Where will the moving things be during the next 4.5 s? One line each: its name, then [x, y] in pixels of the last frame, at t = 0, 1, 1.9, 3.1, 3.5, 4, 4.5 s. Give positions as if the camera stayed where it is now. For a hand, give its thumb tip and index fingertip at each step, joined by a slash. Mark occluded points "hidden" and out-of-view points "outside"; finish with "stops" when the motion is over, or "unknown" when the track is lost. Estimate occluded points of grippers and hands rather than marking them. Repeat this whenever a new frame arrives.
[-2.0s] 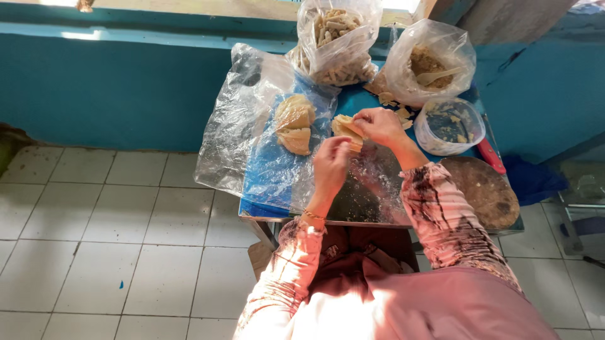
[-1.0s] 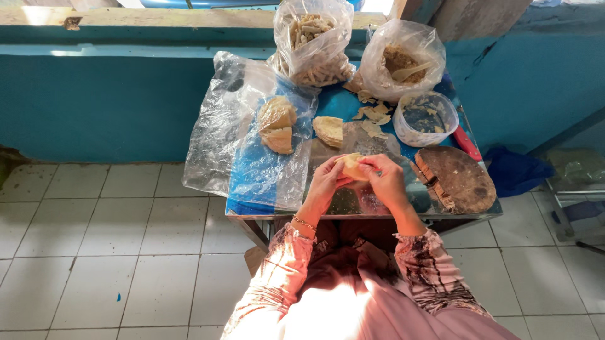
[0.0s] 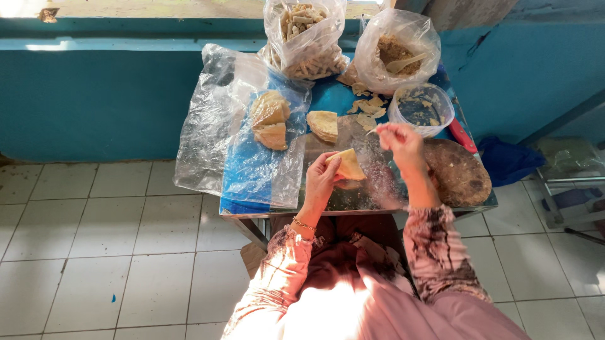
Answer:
thin bunch of wedge-shaped pastry wrappers: [349, 165] [372, 154] [368, 146] [363, 142] [375, 148] [385, 161] [374, 149]
left hand: [338, 158]/[343, 155] [365, 153]/[367, 145] [359, 142]/[357, 141] [353, 139]/[352, 137] [372, 141]/[370, 140] [386, 146]/[385, 148] [361, 137]/[365, 139]
right hand: [382, 135]/[379, 130] [386, 146]/[381, 145] [393, 146]/[393, 136] [399, 151]/[393, 149] [406, 156]/[399, 151] [396, 152]/[392, 145] [394, 160]/[396, 146]

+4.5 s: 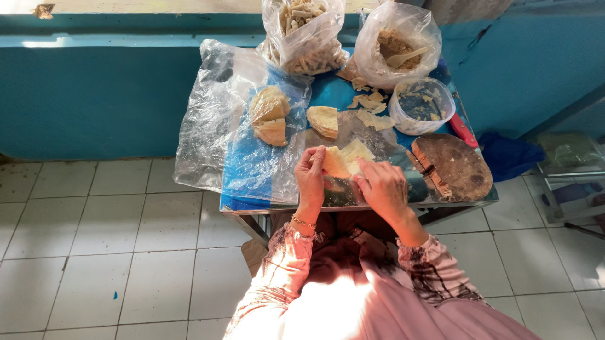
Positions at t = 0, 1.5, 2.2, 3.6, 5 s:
thin bunch of wedge-shaped pastry wrappers: [335, 162] [335, 146] [339, 146] [343, 147] [350, 152]
left hand: [321, 149]/[326, 151] [316, 144]/[325, 135] [320, 143]/[329, 134] [330, 144]/[332, 131] [337, 147]/[342, 134]
right hand: [356, 175]/[359, 160] [388, 157]/[387, 150] [368, 179]/[370, 174] [392, 165]/[393, 160] [377, 164]/[379, 156]

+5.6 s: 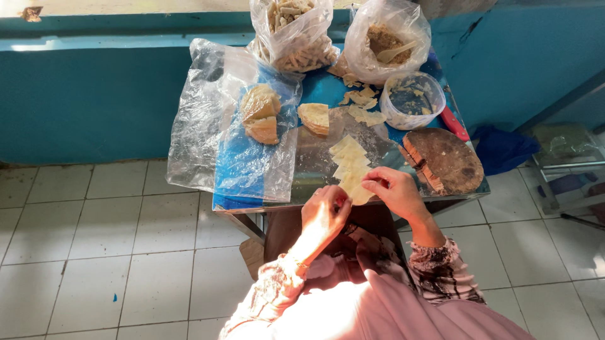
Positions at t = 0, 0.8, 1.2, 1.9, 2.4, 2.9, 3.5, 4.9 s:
thin bunch of wedge-shaped pastry wrappers: [354, 179] [365, 170] stops
round clear plastic tub: [413, 100] [413, 100] [413, 100] [413, 101] [412, 97] [411, 98] [413, 97] [424, 88]
left hand: [349, 200]/[344, 201] [348, 209]/[350, 205] [357, 179]/[356, 176] [390, 99]/[389, 90] [391, 86]/[385, 75] [391, 89]/[385, 79] [391, 88]/[386, 80] [347, 201]/[350, 191]
right hand: [365, 183]/[367, 179] [374, 165]/[373, 161] [420, 99]/[412, 92] [385, 92]/[373, 85] [412, 90]/[397, 78] [401, 101]/[401, 97] [395, 95]/[396, 94] [381, 173]/[353, 161]

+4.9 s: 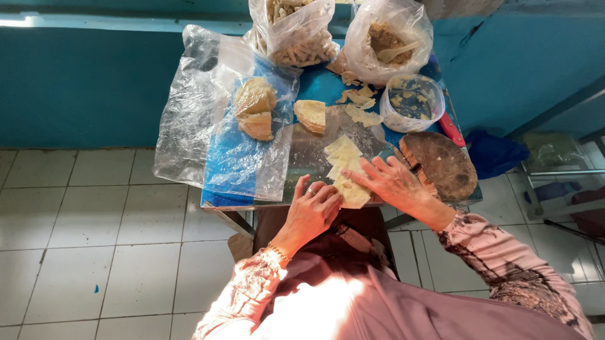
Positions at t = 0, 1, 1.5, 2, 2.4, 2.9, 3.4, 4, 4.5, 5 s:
left hand: [336, 206]/[339, 196] [337, 205]/[340, 198] [337, 204]/[340, 197] [336, 203]/[340, 195] [338, 169]/[339, 164] [390, 114]/[388, 104] [391, 113]/[390, 105] [390, 112]/[388, 102] [388, 111]/[387, 103] [376, 118]/[386, 92]
right hand: [369, 180]/[343, 168] [371, 191]/[343, 182] [368, 153]/[338, 146] [369, 123]/[348, 107] [390, 143]/[372, 118] [409, 118]/[406, 101] [429, 123]/[418, 102] [419, 121]/[411, 92] [425, 127]/[429, 97] [417, 56]/[414, 50]

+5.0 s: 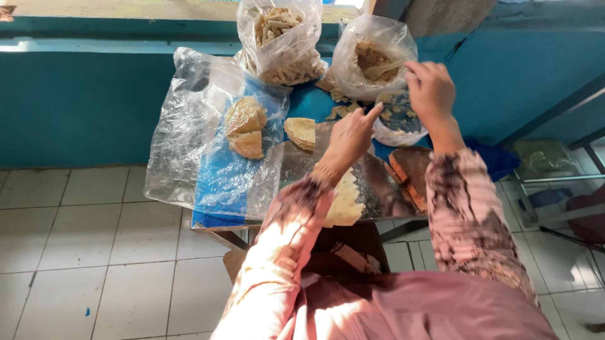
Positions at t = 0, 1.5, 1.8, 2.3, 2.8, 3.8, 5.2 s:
small pale plastic spoon: [382, 70] [391, 63] [396, 64] [402, 66] [393, 93] [361, 207] hidden
left hand: [370, 132]/[379, 106] [329, 205]/[329, 196] [325, 207]/[325, 198] [333, 209]/[334, 200] [324, 207]/[325, 197] [344, 217]/[339, 208] [343, 217]/[337, 205]
right hand: [408, 72]/[405, 66] [400, 62]/[402, 71] [381, 68]/[379, 66] [413, 66]/[414, 68] [407, 93]/[405, 97] [373, 204]/[369, 199] [368, 217]/[373, 207]

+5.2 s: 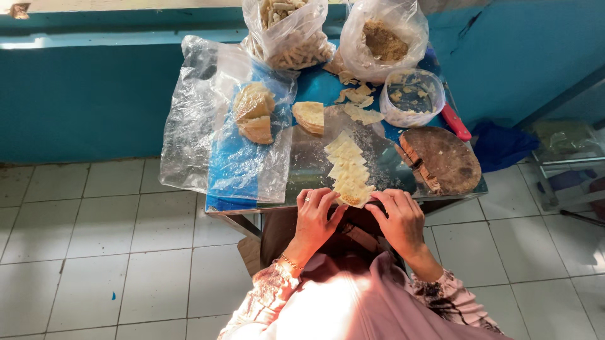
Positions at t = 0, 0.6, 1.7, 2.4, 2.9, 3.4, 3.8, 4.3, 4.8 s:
left hand: [344, 205]/[337, 193] [345, 210]/[345, 200] [344, 191]/[345, 190] [345, 189]/[344, 186] [344, 185]/[345, 186] [343, 186]/[345, 184] [340, 183]/[342, 177] [342, 176]/[340, 172] [341, 171]/[340, 168]
right hand: [370, 204]/[375, 194] [356, 209]/[360, 198] [355, 197]/[356, 194] [354, 194]/[356, 190] [354, 189]/[357, 186] [354, 182]/[356, 179] [355, 182]/[353, 177] [354, 179]/[351, 170] [352, 188]/[355, 181]

